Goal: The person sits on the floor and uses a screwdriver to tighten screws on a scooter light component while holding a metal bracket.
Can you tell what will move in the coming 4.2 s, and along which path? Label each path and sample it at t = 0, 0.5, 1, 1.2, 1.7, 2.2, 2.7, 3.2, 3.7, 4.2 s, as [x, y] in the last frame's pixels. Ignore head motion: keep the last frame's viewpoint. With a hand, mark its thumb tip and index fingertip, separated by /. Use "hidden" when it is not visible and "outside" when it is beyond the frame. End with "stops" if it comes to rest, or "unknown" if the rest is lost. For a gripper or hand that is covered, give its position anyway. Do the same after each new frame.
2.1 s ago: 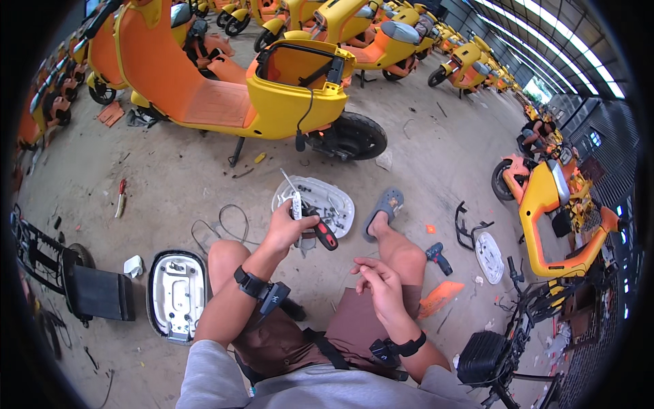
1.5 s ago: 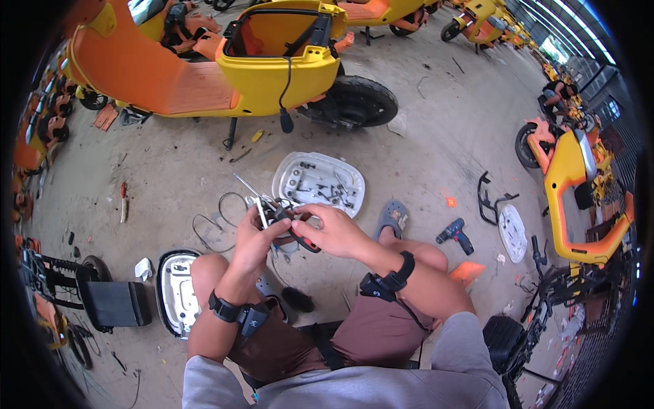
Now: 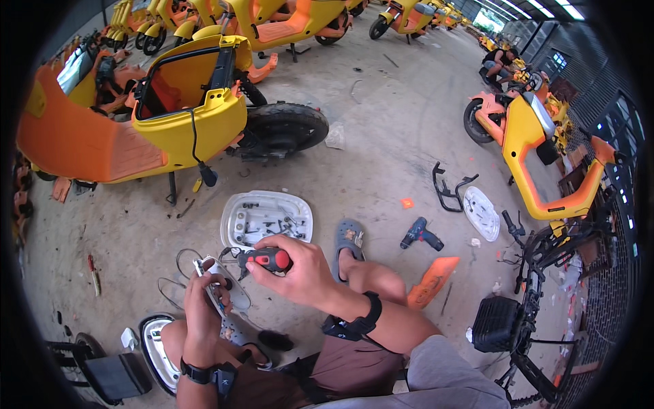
red and black screwdriver: [266, 260] [276, 252] [274, 248] [267, 255] [259, 261] [253, 265] [252, 267] [280, 247] [297, 251] [294, 263]
chrome light reflector with circuit board: [207, 284] [213, 285] [216, 287] [214, 284] [214, 293] [212, 294] [212, 293] [220, 285] [222, 275] [224, 277]
white oval light housing with cable: [233, 291] [234, 295] [237, 300] [238, 299] [239, 304] [237, 305] [237, 304] [239, 295] [245, 287] [246, 287]
left hand: [206, 275]/[211, 264] [218, 281]/[214, 271] [221, 284]/[218, 271] [215, 278]/[219, 269] [199, 272]/[221, 270] [196, 273]/[219, 272] [194, 273]/[220, 273] [200, 266]/[226, 262] [201, 259]/[227, 251] [200, 259]/[228, 249]
right hand: [252, 265]/[262, 246] [261, 259]/[263, 233] [258, 256]/[261, 224] [252, 263]/[255, 232] [247, 271]/[247, 241] [246, 277]/[244, 248] [246, 279]/[245, 250] [291, 242]/[302, 201] [340, 231]/[331, 197] [337, 246]/[333, 206]

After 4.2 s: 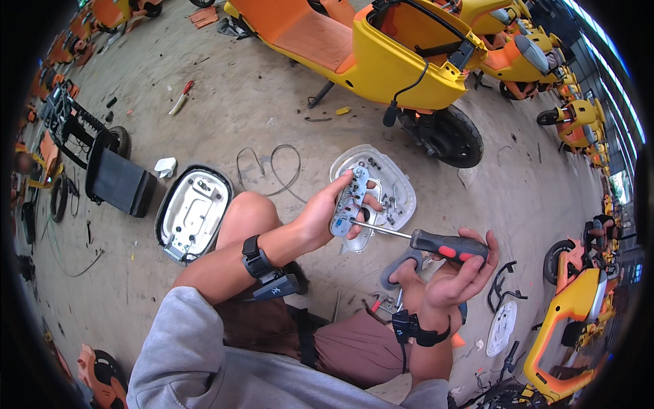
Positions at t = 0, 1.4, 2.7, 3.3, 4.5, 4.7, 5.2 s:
red and black screwdriver: [431, 242] [441, 237] [401, 278] [414, 264] [405, 276] [406, 277] [395, 286]
chrome light reflector with circuit board: [349, 201] [352, 243] hidden [370, 306] [369, 309] [370, 310] [367, 286]
white oval light housing with cable: [361, 225] [370, 242] [356, 277] [384, 273] [373, 270] [373, 271] [371, 259]
left hand: [347, 171]/[374, 185] [355, 272]/[378, 268] [346, 318]/[372, 317] [355, 309]/[381, 302] [349, 303]/[357, 297] [349, 303]/[354, 296] [348, 287]/[362, 275]
right hand: [479, 257]/[492, 228] [431, 226]/[440, 208] [378, 286]/[370, 267] [387, 268]/[382, 246] [377, 290]/[375, 256] [377, 290]/[375, 256] [371, 282]/[385, 271]

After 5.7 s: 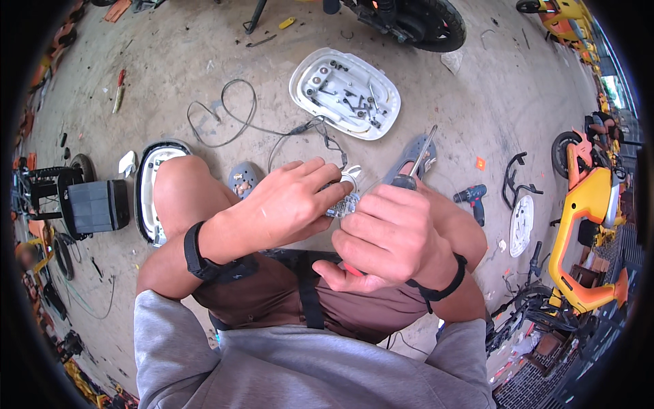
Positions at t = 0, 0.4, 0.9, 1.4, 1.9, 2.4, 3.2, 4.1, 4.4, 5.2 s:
red and black screwdriver: [403, 187] [397, 197] [384, 209] [382, 207] [379, 207] [379, 207] [376, 210] stops
chrome light reflector with circuit board: [342, 202] [334, 182] [334, 174] [323, 180] [319, 200] [322, 205] stops
white oval light housing with cable: [346, 180] [349, 166] [343, 147] [337, 150] [343, 170] [343, 174] [345, 178] [343, 180] [345, 181] [340, 175]
left hand: [321, 217]/[348, 188] [335, 199]/[346, 161] [345, 202]/[349, 153] [333, 209]/[345, 176] [334, 218]/[346, 202] [333, 222]/[344, 207] [333, 222]/[336, 210] [333, 226]/[337, 208] [331, 232]/[336, 206] [331, 225]/[339, 206]
right hand: [326, 254]/[356, 245] [324, 263]/[351, 256] [322, 280]/[349, 273] [323, 278]/[349, 270] [321, 278]/[349, 271] [322, 281]/[347, 274] [321, 280]/[344, 274] [321, 281]/[342, 274] [320, 283]/[341, 275] [325, 286]/[345, 278]

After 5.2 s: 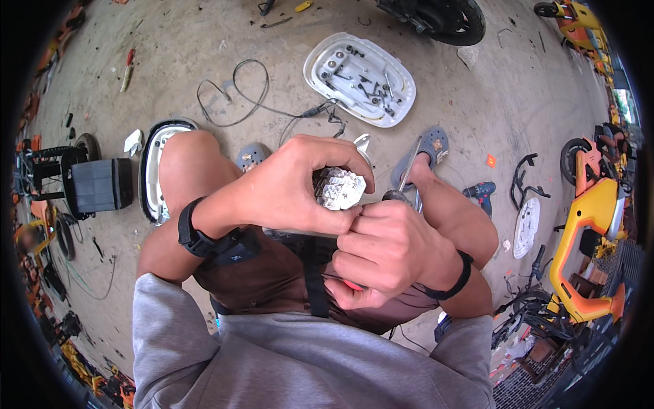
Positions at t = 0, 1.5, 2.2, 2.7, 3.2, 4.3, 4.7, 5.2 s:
red and black screwdriver: [395, 197] [397, 200] [396, 201] [395, 202] [399, 209] [396, 213] [398, 213] [407, 235]
chrome light reflector with circuit board: [340, 189] [353, 196] [353, 196] [352, 196] [341, 200] [341, 198] [341, 205] [349, 175]
left hand: [348, 208]/[357, 189] [353, 219]/[359, 201] [352, 219]/[357, 201] [351, 219]/[356, 202] [352, 223]/[357, 210] [354, 221]/[364, 209] [360, 227]/[368, 214] [352, 206]/[382, 158]
right hand: [336, 272]/[359, 265] [335, 274]/[358, 268] [334, 276]/[360, 267] [333, 279]/[360, 270] [335, 289]/[360, 275] [334, 295]/[360, 279] [335, 295]/[359, 280] [374, 227]/[383, 214]

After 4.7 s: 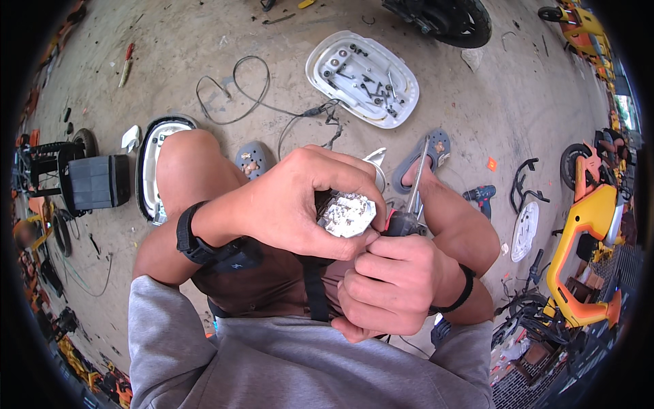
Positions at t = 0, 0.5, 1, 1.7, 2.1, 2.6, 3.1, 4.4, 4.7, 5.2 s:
red and black screwdriver: [404, 223] [413, 247] [412, 169] [458, 173] [475, 193] [468, 188] [457, 193] [439, 175] [433, 173] [433, 167]
chrome light reflector with circuit board: [346, 215] [354, 183] [346, 159] [382, 164] [390, 195] [389, 201] [387, 188] [372, 161] [368, 161] [366, 150]
white oval light housing with cable: [374, 174] [367, 150] [360, 133] [385, 128] [383, 146] [371, 160] [374, 162] [365, 141] stops
left hand: [365, 238]/[374, 225] [357, 214]/[389, 166] [352, 186]/[373, 123] [347, 116]/[366, 124] [352, 172]/[374, 128] [367, 170]/[366, 139] [368, 223]/[370, 150] [365, 203]/[356, 138] [367, 203]/[356, 140] [364, 178]/[353, 132]
right hand: [337, 305]/[363, 290] [379, 238]/[390, 225] [375, 155]/[373, 153] [449, 155]/[429, 141] [449, 193]/[433, 170] [442, 182]/[430, 163] [425, 182]/[422, 157] [405, 147]/[409, 135] [403, 146]/[403, 133] [400, 139]/[414, 114]

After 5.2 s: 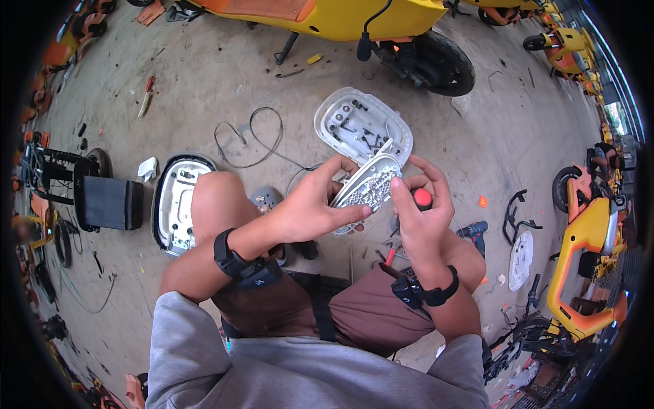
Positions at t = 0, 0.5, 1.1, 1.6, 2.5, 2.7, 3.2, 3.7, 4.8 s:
red and black screwdriver: [420, 201] [407, 205] [406, 207] [403, 209] [401, 219] [400, 218] [398, 219] [397, 216] [424, 215]
chrome light reflector with circuit board: [369, 191] [365, 189] [365, 191] [364, 190] [366, 193] [366, 193] [364, 191] [364, 192] [408, 180]
white oval light housing with cable: [366, 183] [363, 184] [363, 186] [363, 186] [365, 190] [365, 190] [363, 188] [362, 189] [405, 171]
left hand: [368, 212]/[359, 178] [366, 204]/[365, 176] [368, 204]/[368, 180] [366, 202]/[369, 181] [368, 191]/[373, 181] [367, 192]/[371, 178] [367, 192]/[371, 178] [367, 192]/[371, 179] [360, 205]/[358, 177]
right hand: [394, 182]/[405, 162] [380, 192]/[382, 171] [378, 191]/[382, 177] [378, 191]/[377, 180] [410, 178]/[384, 186] [409, 179]/[383, 187] [386, 186]/[378, 180] [377, 187]/[373, 182] [429, 182]/[426, 178]

